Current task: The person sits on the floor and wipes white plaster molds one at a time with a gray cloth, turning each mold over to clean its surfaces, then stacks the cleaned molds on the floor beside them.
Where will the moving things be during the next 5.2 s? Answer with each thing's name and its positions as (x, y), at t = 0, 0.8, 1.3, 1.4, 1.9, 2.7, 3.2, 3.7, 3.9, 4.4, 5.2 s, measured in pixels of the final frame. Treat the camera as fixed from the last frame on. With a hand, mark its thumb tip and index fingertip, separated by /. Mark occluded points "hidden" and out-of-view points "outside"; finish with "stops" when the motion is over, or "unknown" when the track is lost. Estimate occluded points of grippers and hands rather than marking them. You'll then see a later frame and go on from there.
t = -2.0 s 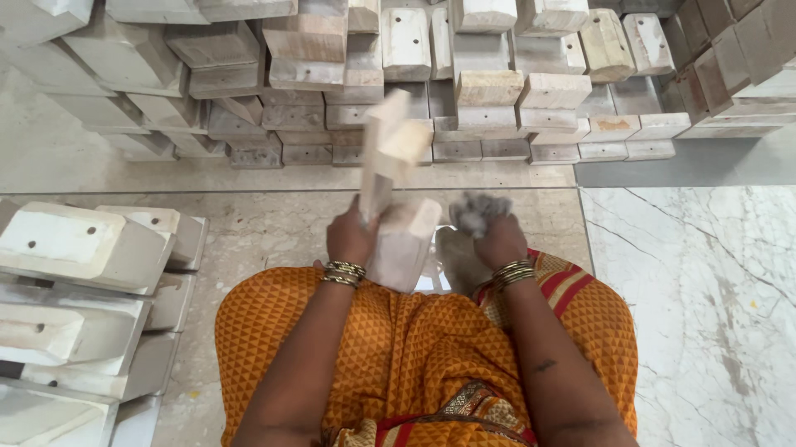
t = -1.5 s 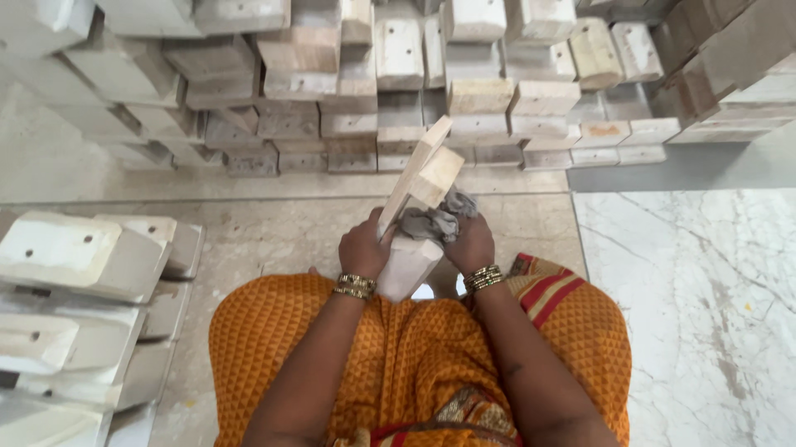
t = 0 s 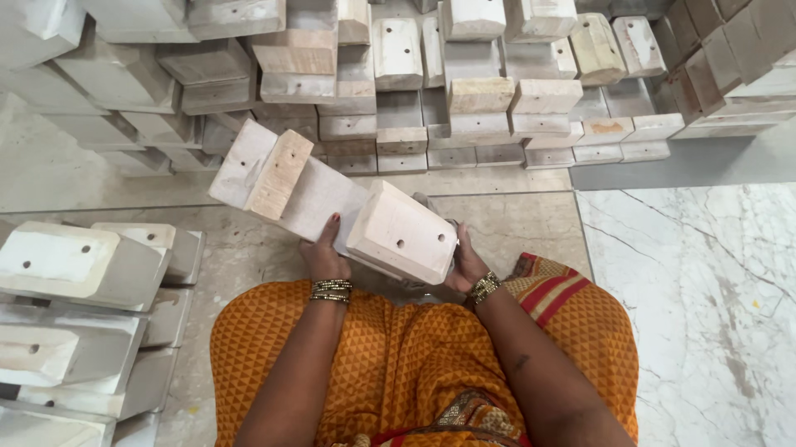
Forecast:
white plaster mold: (333, 205) (328, 198) (338, 190) (344, 190) (387, 191) (381, 203) (385, 207) (406, 186) stops
gray cloth: (429, 214) (440, 256) (437, 250) (438, 249) (475, 213) (450, 217) (459, 208) (447, 212) (453, 203) (507, 200) (477, 203)
left hand: (336, 216)/(326, 210) (332, 212)/(315, 205) (343, 203)/(334, 201) (348, 201)/(338, 200) (378, 205)/(363, 200) (373, 230)/(356, 221) (380, 238)/(370, 230) (402, 221)/(386, 200) (403, 221)/(385, 199) (401, 224)/(385, 204) (400, 225)/(384, 206)
right hand: (458, 221)/(424, 221) (430, 231)/(413, 240) (420, 236)/(423, 241) (421, 235)/(425, 245) (456, 215)/(464, 209) (432, 232)/(438, 224) (439, 224)/(447, 213) (428, 230)/(434, 204) (431, 220)/(446, 202) (503, 193)/(500, 192) (463, 206)/(472, 210)

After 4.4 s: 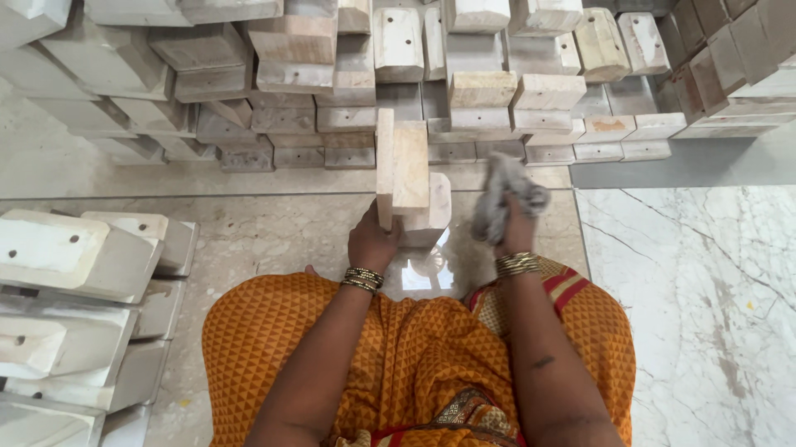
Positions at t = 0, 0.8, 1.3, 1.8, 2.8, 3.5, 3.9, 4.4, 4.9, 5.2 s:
gray cloth: (506, 196) (476, 199) (432, 223) (416, 253) (411, 248) (473, 162) (421, 155) (421, 234) (452, 168) (444, 154)
left hand: (399, 218)/(384, 197) (398, 219)/(382, 199) (401, 217)/(386, 190) (402, 212)/(385, 189) (399, 217)/(378, 177) (407, 214)/(373, 176) (404, 218)/(377, 181) (401, 222)/(380, 189) (403, 214)/(386, 198) (405, 214)/(389, 188)
right hand: (502, 189)/(499, 188) (461, 201)/(470, 205) (410, 258)/(412, 236) (405, 282)/(412, 265) (402, 227)/(400, 210) (466, 161)/(467, 147) (411, 198)/(423, 193) (409, 242)/(412, 230) (432, 178)/(440, 167) (442, 145)/(445, 150)

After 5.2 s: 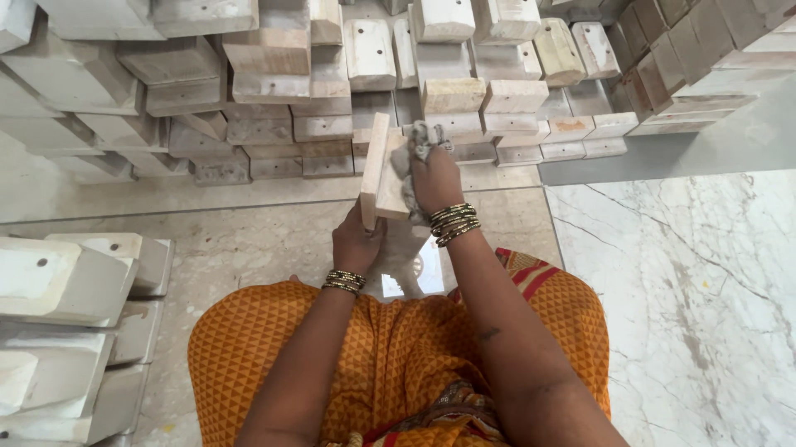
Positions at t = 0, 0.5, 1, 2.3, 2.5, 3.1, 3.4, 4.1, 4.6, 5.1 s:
white plaster mold: (388, 186) (391, 184) (387, 180) (392, 184) (394, 186) (395, 192) (390, 194) (392, 196) (367, 208) (369, 198)
gray cloth: (418, 159) (467, 193) (407, 208) (430, 143) (437, 143) (486, 209) (434, 212) (448, 215) (413, 250) (417, 218)
left hand: (384, 219)/(366, 194) (382, 218)/(366, 195) (380, 218)/(365, 188) (384, 215)/(371, 201) (385, 218)/(372, 203) (383, 221)/(370, 206) (379, 225)/(365, 217) (375, 225)/(362, 214) (351, 213)/(325, 190) (399, 262)/(366, 222)
right hand: (416, 151)/(419, 155) (454, 197)/(457, 192) (386, 231)/(393, 208) (405, 143)/(413, 137) (414, 137)/(417, 138) (494, 184)/(487, 186) (428, 229)/(437, 206) (444, 209)/(443, 203) (407, 245)/(419, 241) (406, 220)/(419, 209)

